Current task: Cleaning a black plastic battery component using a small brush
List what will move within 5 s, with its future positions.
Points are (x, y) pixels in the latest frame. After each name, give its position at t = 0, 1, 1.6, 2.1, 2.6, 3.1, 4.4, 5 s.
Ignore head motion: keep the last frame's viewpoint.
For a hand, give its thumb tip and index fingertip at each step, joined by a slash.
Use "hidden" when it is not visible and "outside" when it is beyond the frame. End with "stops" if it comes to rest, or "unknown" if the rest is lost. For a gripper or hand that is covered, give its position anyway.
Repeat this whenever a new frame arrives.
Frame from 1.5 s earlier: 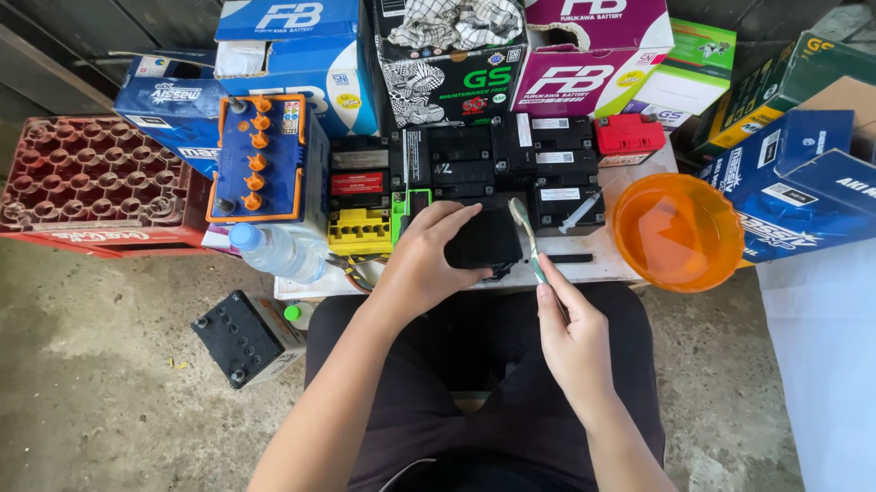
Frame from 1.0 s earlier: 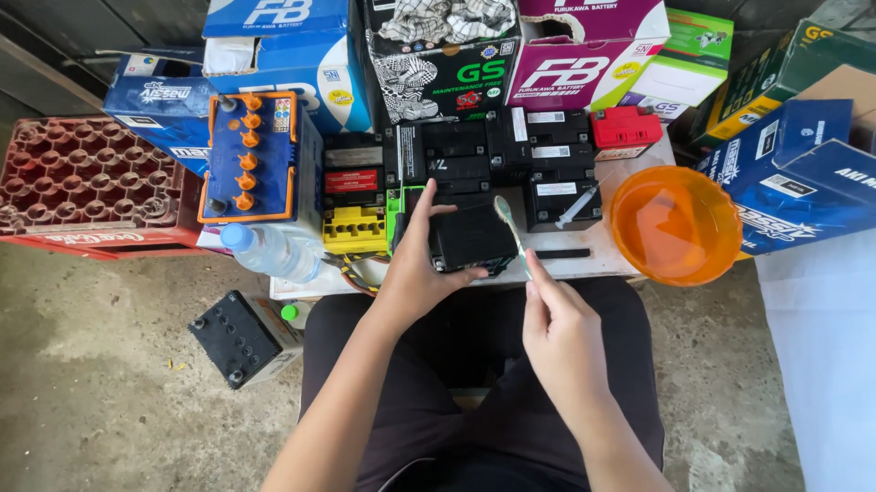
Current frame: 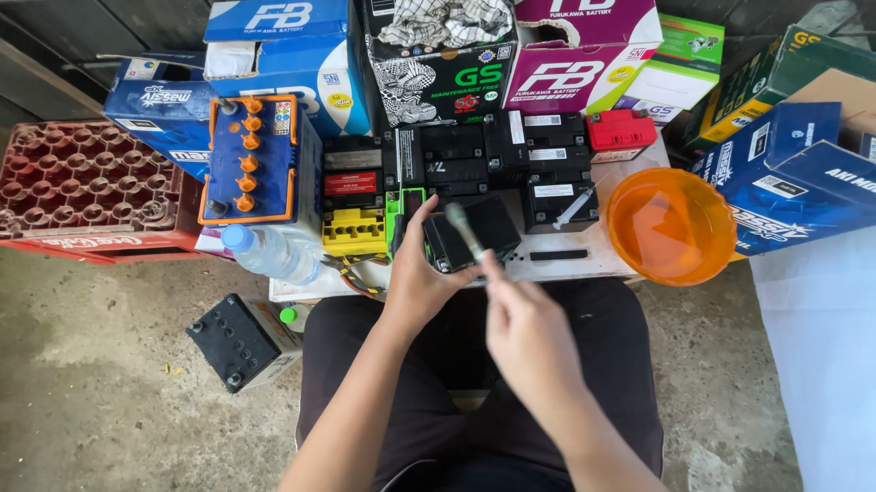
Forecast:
green and white toothbrush: (474, 246) (468, 244) (537, 220) (457, 271) (458, 270) (490, 279) (567, 252) (483, 254)
left hand: (482, 273)/(430, 191) (484, 274)/(424, 191) (489, 277)/(424, 192) (486, 275)/(411, 190) (485, 276)/(410, 192) (485, 273)/(440, 207) stops
right hand: (494, 294)/(479, 255) (491, 289)/(472, 248) (550, 269)/(541, 227) (490, 330)/(472, 284) (492, 327)/(473, 280) (512, 332)/(503, 292) (576, 298)/(577, 267) (504, 308)/(494, 266)

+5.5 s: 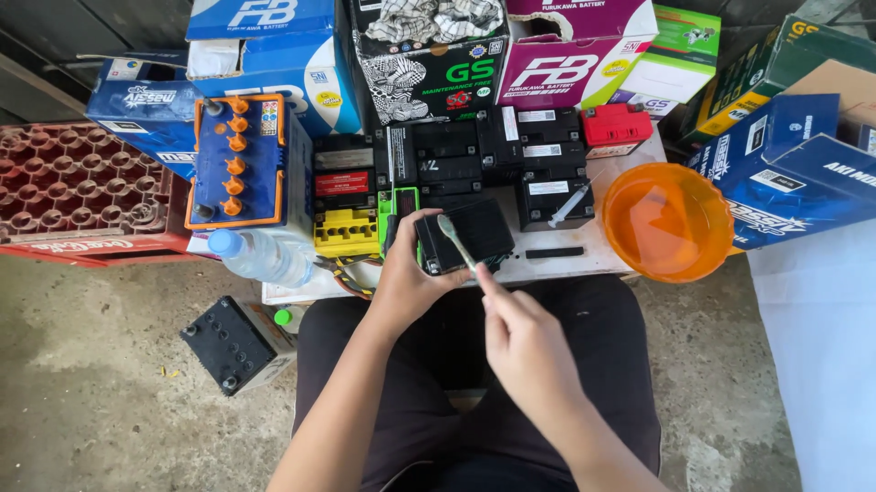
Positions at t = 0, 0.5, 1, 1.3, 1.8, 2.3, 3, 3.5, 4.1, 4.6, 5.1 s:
green and white toothbrush: (467, 256) (477, 243) (502, 234) (524, 237) (532, 261) (516, 283) (527, 286) (522, 262) (526, 264) (518, 251) (496, 255)
left hand: (474, 280)/(436, 208) (476, 279)/(434, 209) (478, 280)/(435, 210) (479, 280)/(435, 210) (476, 276)/(436, 214) (479, 278)/(434, 208) (473, 277)/(433, 210) (467, 269)/(426, 206) (479, 269)/(457, 191) (468, 265)/(466, 191) (449, 280)/(413, 195)
right hand: (492, 305)/(474, 265) (500, 290)/(480, 247) (523, 278)/(507, 237) (536, 280)/(531, 245) (541, 312)/(539, 279) (525, 307)/(518, 278) (538, 331)/(530, 299) (526, 314)/(526, 278) (532, 301)/(529, 271) (534, 295)/(529, 262) (516, 307)/(508, 268)

